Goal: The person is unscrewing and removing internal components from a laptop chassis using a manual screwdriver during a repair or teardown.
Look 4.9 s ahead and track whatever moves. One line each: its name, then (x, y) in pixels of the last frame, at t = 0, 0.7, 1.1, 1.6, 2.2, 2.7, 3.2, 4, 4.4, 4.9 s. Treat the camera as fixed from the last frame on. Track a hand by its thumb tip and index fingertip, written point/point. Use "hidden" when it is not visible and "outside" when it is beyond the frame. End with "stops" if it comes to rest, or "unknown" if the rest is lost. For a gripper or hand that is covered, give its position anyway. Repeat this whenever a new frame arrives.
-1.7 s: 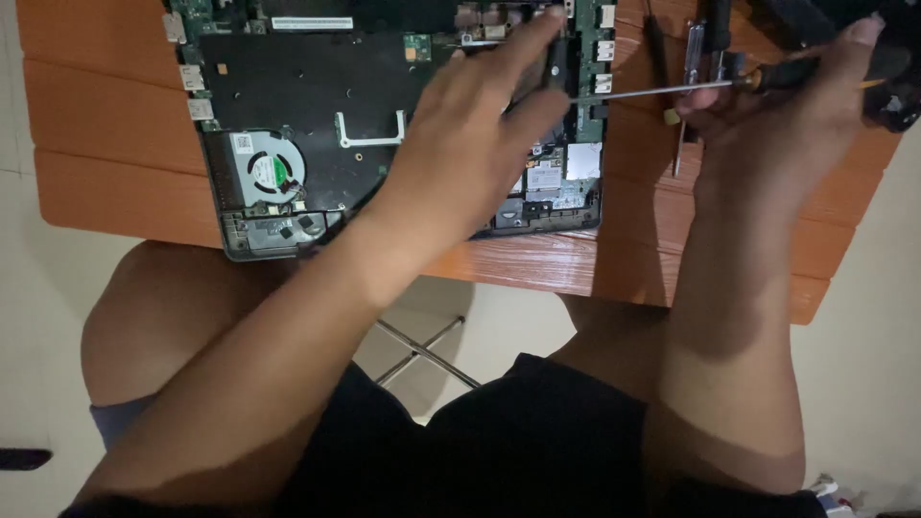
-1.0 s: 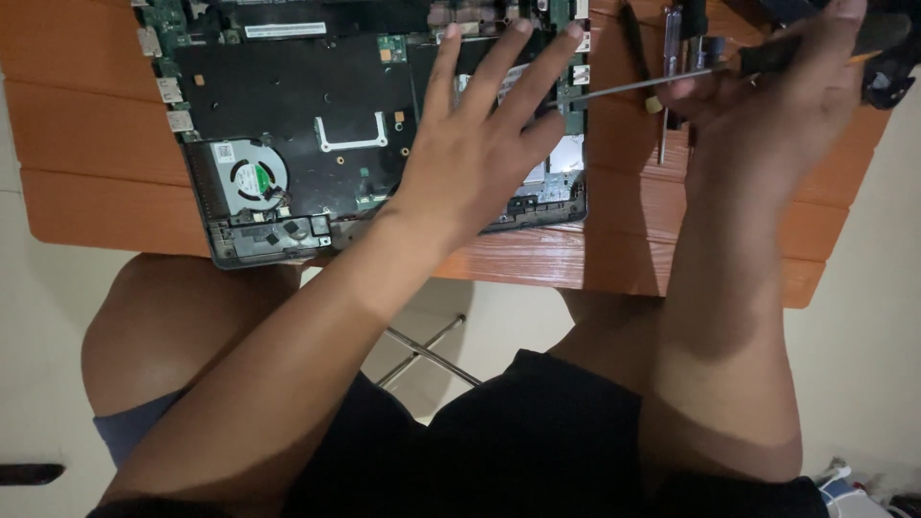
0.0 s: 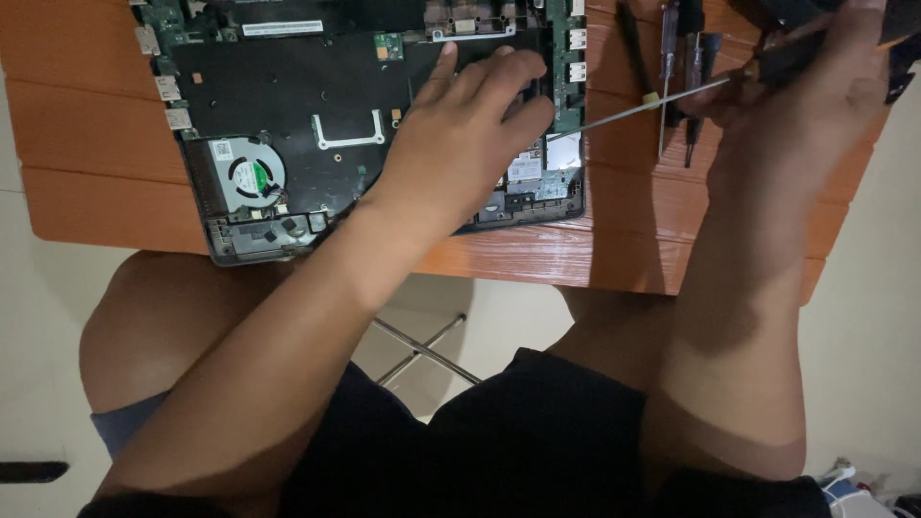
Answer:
black and orange screwdriver: (763, 69) (779, 47) (761, 51) (687, 73) (680, 63) (664, 78) (722, 92) (501, 207) (480, 219) (478, 217)
black hard drive cover flap: (482, 79) (443, 39) (411, 35) (426, 46) (433, 51) (443, 62) (493, 83) stops
left hand: (474, 133)/(534, 111) (459, 79)/(457, 36) (434, 80)/(412, 48) (442, 97)/outside (444, 98)/outside (459, 104)/outside (575, 233)/(551, 118) (569, 228)/(577, 143) (582, 230)/(577, 142) (580, 233)/(581, 147)
right hand: (866, 8)/(794, 37) (907, 11)/(814, 37) (882, 14)/(811, 36) (727, 42)/(706, 58) (714, 42)/(698, 49) (685, 73)/(678, 62) (758, 92)/(751, 69) (507, 221)/(506, 195) (481, 245)/(489, 214) (476, 237)/(483, 213)

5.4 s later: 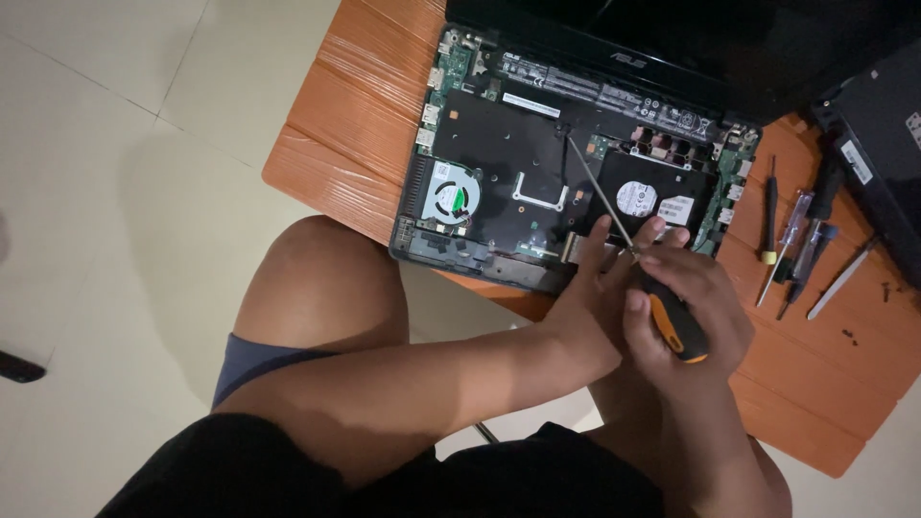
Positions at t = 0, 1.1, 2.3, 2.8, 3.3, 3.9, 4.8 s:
black and orange screwdriver: (643, 273) (853, 248) (815, 233) (844, 240) (858, 276) (759, 235) (766, 236)
opened ASUS laptop: (597, 137) (597, 137) (626, 143) (621, 138) (616, 131) (607, 131) (607, 131)
black motherboard shield plate: (518, 158) (518, 158) (518, 158) (518, 158) (518, 158) (545, 185) (559, 212)
left hand: (648, 320)/(692, 267) (708, 256)/(727, 234) outside outside outside (559, 140)/(580, 117) (564, 162)/(588, 149)
right hand: (636, 285)/(640, 267) (827, 266)/(872, 244) (844, 254)/(827, 223) (874, 251)/(843, 234) (870, 294)/(878, 282) (808, 229)/(786, 230) (824, 238)/(786, 236)

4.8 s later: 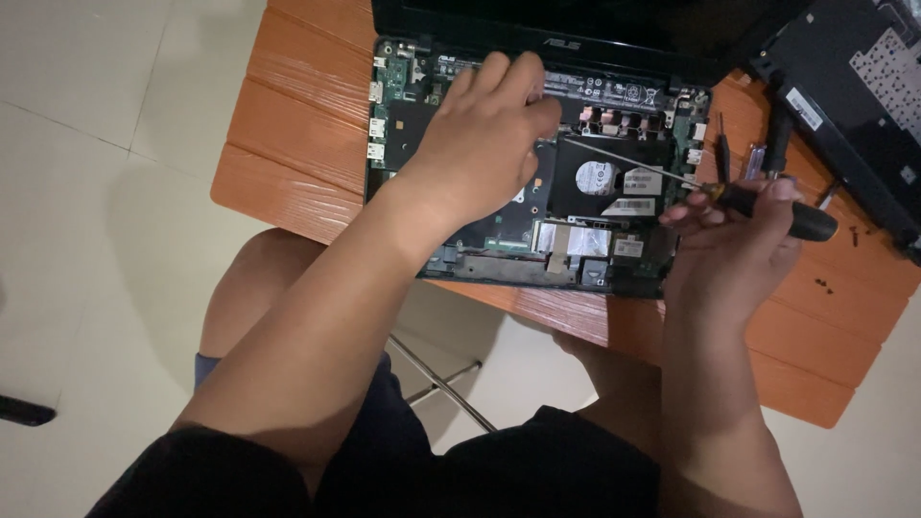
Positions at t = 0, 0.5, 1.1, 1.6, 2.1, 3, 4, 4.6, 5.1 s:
black and orange screwdriver: (724, 194) (735, 199) (777, 190) (707, 205) (651, 214) (587, 78) (704, 186) (682, 207) (657, 212)
black motherboard shield plate: (518, 201) (488, 211) (533, 173) (590, 252) (594, 271) outside outside hidden hidden
left hand: (518, 150)/(539, 134) (515, 137)/(528, 129) (538, 103)/(551, 99) (624, 181)/(623, 181) (634, 127)/(651, 157) outside/(562, 43) (641, 111)/(677, 149) (635, 360)/(645, 349) (633, 346)/(657, 336)
right hand: (779, 188)/(744, 190) (790, 189)/(757, 196) (837, 204)/(775, 168) (712, 243)/(703, 204) (628, 233)/(660, 212) (898, 205)/(920, 180) (741, 233)/(757, 192) (760, 201)/(725, 196) (718, 209)/(704, 196)

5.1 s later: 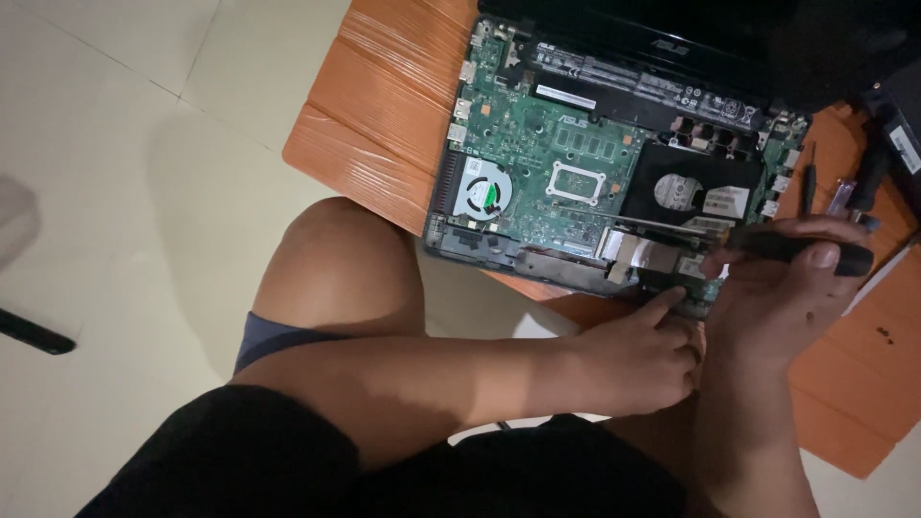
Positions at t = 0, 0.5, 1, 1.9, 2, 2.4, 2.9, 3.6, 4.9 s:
black and orange screwdriver: (741, 242) (740, 254) (703, 292) (809, 162) (779, 95) (709, 8) outside (672, 5) (619, 144)
opened ASUS laptop: (633, 132) (633, 132) (633, 132) (630, 120) (629, 118) (627, 111) (614, 115) stops
left hand: (674, 370)/(701, 365) (668, 373)/(688, 371) (706, 371)/(699, 381) unknown
right hand: (817, 250)/(794, 233) (798, 276)/(786, 255) (721, 308)/(723, 285) (850, 157)/outside (822, 77)/outside outside outside outside (588, 150)/(647, 147)

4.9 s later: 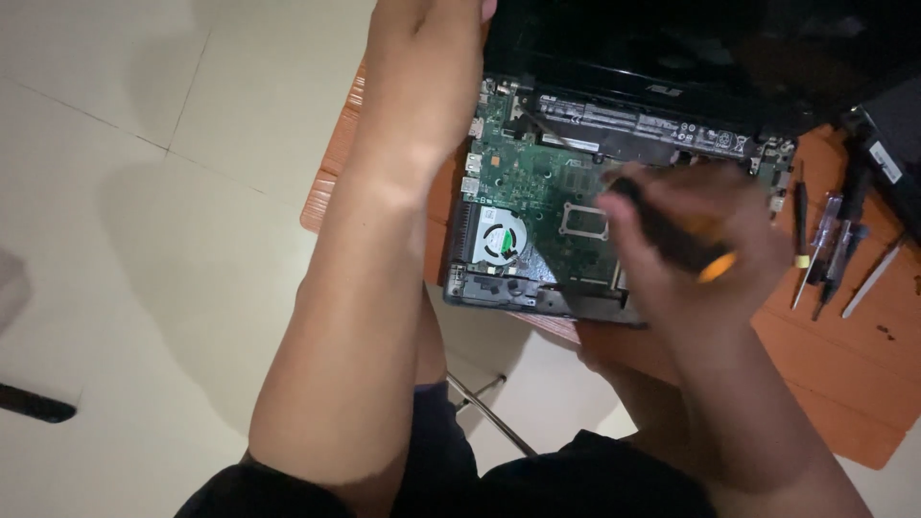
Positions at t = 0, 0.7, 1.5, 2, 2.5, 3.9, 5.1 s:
black and orange screwdriver: (630, 196) (644, 153) (628, 151) (620, 150) (598, 174) (705, 255) (662, 76)
left hand: outside/(460, 19) (603, 149)/(614, 138) (587, 148)/(610, 152) outside/(469, 12) (476, 88)/(506, 61) (478, 87)/(503, 77) (489, 48)/(488, 64)
right hand: (600, 201)/(658, 198) (605, 134)/(648, 129) (661, 125)/(731, 146) (643, 180)/(700, 194) (667, 206)/(677, 242) (726, 273)/(733, 258) (671, 83)/outside

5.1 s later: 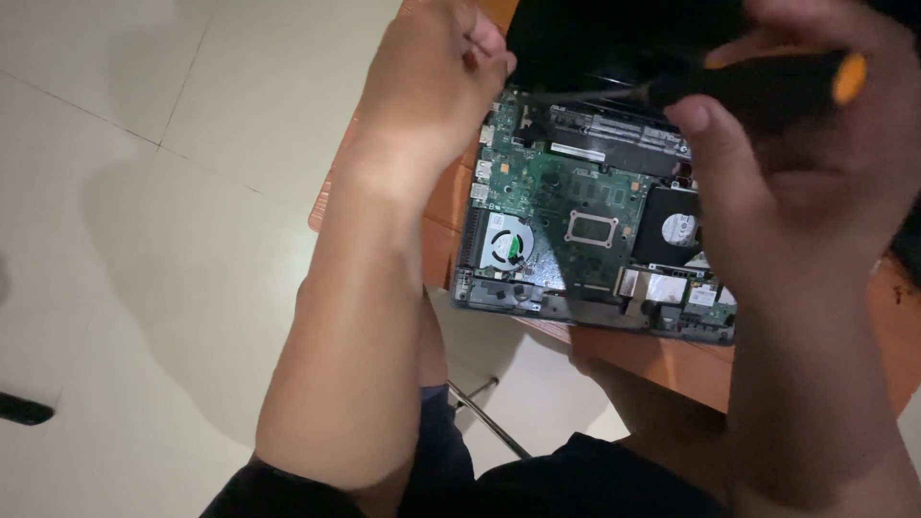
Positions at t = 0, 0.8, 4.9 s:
black and orange screwdriver: (676, 91) (641, 79) hidden
left hand: (501, 56)/(500, 71) (486, 88)/(499, 108) (509, 4)/(529, 37)
right hand: (683, 98)/(771, 22) (635, 88)/(733, 7) (908, 172)/(875, 175)

